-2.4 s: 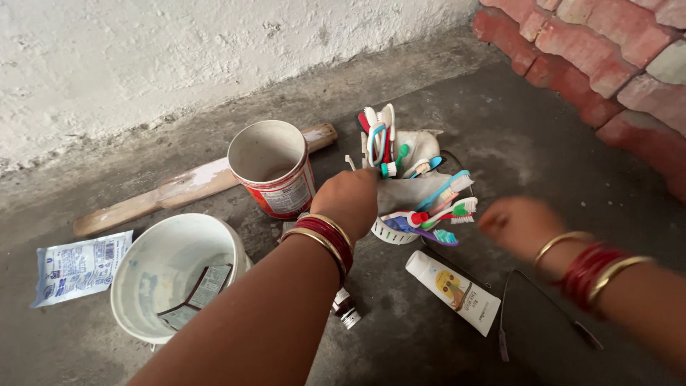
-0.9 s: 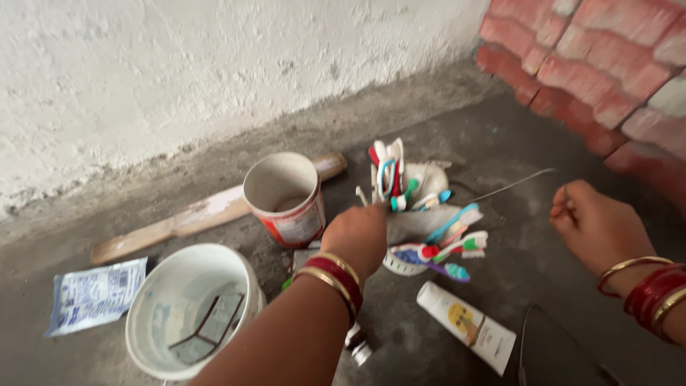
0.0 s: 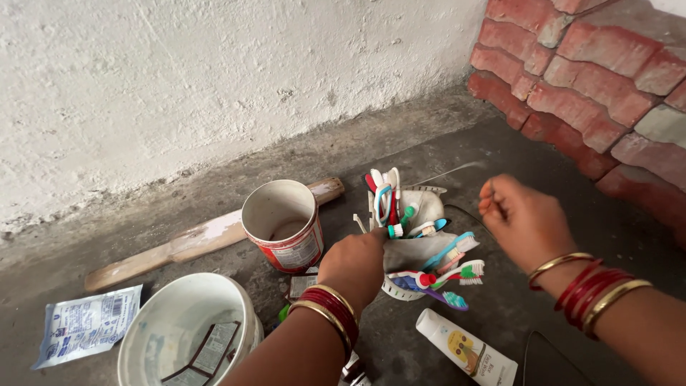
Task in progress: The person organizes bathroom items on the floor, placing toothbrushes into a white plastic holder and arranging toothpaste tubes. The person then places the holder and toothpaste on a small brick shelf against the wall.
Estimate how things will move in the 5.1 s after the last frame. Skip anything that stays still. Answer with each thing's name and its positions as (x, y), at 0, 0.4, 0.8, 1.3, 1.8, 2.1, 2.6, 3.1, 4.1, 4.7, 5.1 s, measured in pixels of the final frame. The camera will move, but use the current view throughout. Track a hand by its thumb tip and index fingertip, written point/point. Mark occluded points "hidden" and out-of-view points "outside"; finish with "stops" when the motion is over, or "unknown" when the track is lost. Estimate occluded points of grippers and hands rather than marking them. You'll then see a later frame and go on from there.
thin metal tongue cleaner: (472, 172) (504, 213) (465, 210) (444, 231) hidden hidden hidden hidden hidden hidden hidden
thin metal tongue cleaner: (463, 211) (463, 211) (463, 211) (463, 211) (463, 211) (463, 211) (454, 216) (485, 175) (410, 172) hidden hidden
right hand: (486, 208)/(485, 199) (513, 206)/(513, 199) (496, 207)/(490, 197) (488, 228)/(463, 210) (520, 206)/(510, 183) (503, 241)/(505, 222) (478, 244)/(477, 235) (518, 199)/(514, 188) (448, 196)/(430, 180) (498, 220)/(485, 197) (555, 291)/(541, 266)

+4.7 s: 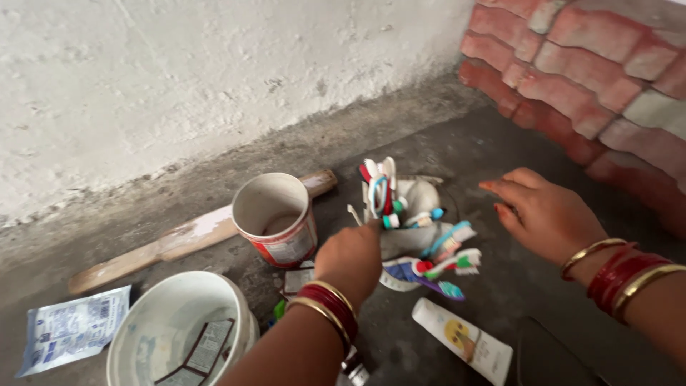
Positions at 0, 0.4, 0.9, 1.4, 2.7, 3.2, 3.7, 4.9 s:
U-shaped metal tongue cleaner with grips: (538, 342) (538, 342) (538, 342) (526, 335) (448, 190) hidden hidden hidden
left hand: (365, 245)/(372, 232) (367, 248)/(373, 236) (367, 245)/(371, 233) (368, 246)/(369, 236) (369, 250)/(376, 233) (365, 256)/(378, 208) (373, 252)/(379, 215) (392, 286)/(361, 216)
right hand: (497, 208)/(483, 185) (551, 275)/(537, 252) (565, 328)/(541, 315) (545, 333)/(542, 329) (471, 193)/(475, 187) (476, 204)/(463, 183) (494, 214)/(462, 182) (409, 346)/(402, 327)

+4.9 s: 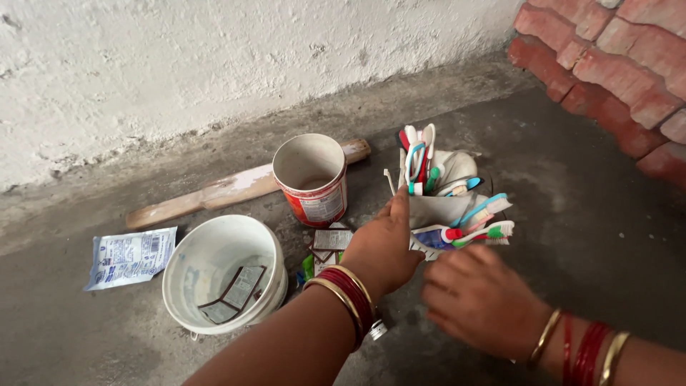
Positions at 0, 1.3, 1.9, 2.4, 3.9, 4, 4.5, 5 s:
small silver sachet: hidden outside (420, 341) (420, 339) (417, 279) (416, 266) (474, 188) (547, 157)
left hand: (420, 257)/(396, 187) (395, 336)/(394, 326) (393, 319)/(393, 294) (394, 315)/(393, 291) (388, 228)/(386, 229) (394, 206)/(394, 209) (455, 201)/(440, 192) (455, 169)/(446, 165)
right hand: (433, 313)/(428, 293) outside (443, 351)/(415, 324) (442, 349)/(414, 312) (420, 272)/(413, 275) (425, 254)/(416, 264) (484, 167)/(465, 174) (555, 156)/(537, 159)

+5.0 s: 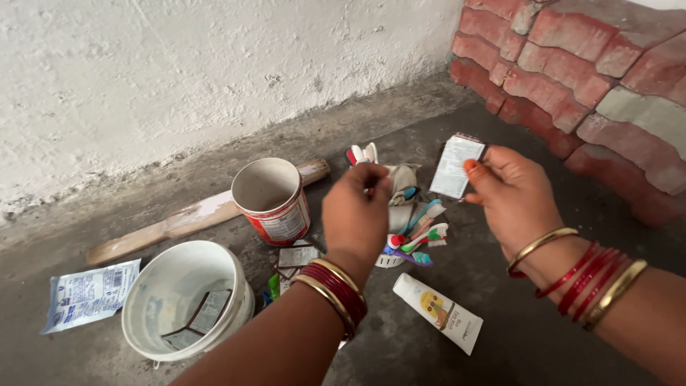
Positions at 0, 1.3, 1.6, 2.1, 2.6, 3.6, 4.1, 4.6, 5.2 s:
white plastic toothbrush holder with brushes: (399, 217) (391, 224) (390, 223) (407, 184) (516, 98) outside outside outside outside
small silver sachet: (457, 166) (460, 266) stops
left hand: (388, 182)/(383, 179) (372, 251)/(350, 222) (363, 236)/(344, 210) (371, 194)/(369, 186) (476, 86)/(471, 72) outside outside outside (601, 31)/outside
right hand: (469, 165)/(458, 167) (435, 231)/(429, 220) (436, 231)/(434, 211) (456, 227)/(460, 172) (499, 169)/(603, 72) (640, 17)/outside (637, 1)/outside (618, 13)/outside (625, 26)/outside

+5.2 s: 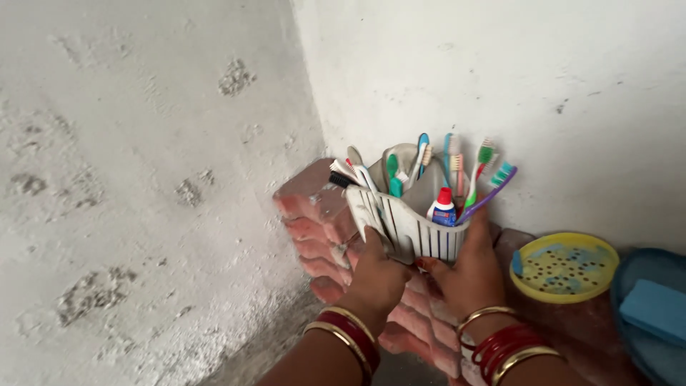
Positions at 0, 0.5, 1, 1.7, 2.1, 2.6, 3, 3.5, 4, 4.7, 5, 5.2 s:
white plastic toothbrush holder with brushes: (409, 212) (407, 209) (407, 206) (396, 231) stops
left hand: (407, 269)/(373, 228) (412, 266)/(371, 231) (401, 323)/(378, 256) outside outside unknown
right hand: (425, 262)/(481, 195) (427, 254)/(488, 195) (428, 247)/(496, 192) outside outside outside outside unknown

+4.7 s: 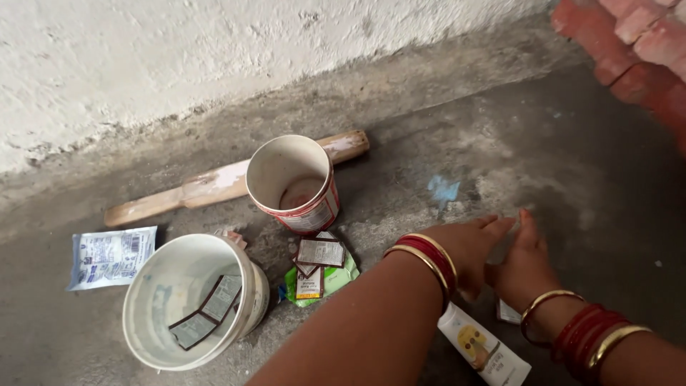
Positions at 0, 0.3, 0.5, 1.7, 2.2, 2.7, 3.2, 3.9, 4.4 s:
white and yellow face wash tube: (481, 347) (481, 347) (481, 347) (661, 172) outside outside outside outside outside
left hand: (469, 300)/(513, 220) (443, 354)/(484, 270) (440, 337)/(482, 264) (519, 214)/(500, 192) (598, 136)/(587, 131) (677, 40)/(670, 38) outside outside outside
right hand: (471, 265)/(527, 211) (450, 302)/(487, 219) (448, 290)/(483, 216) (602, 145)/(643, 126) outside outside outside outside outside

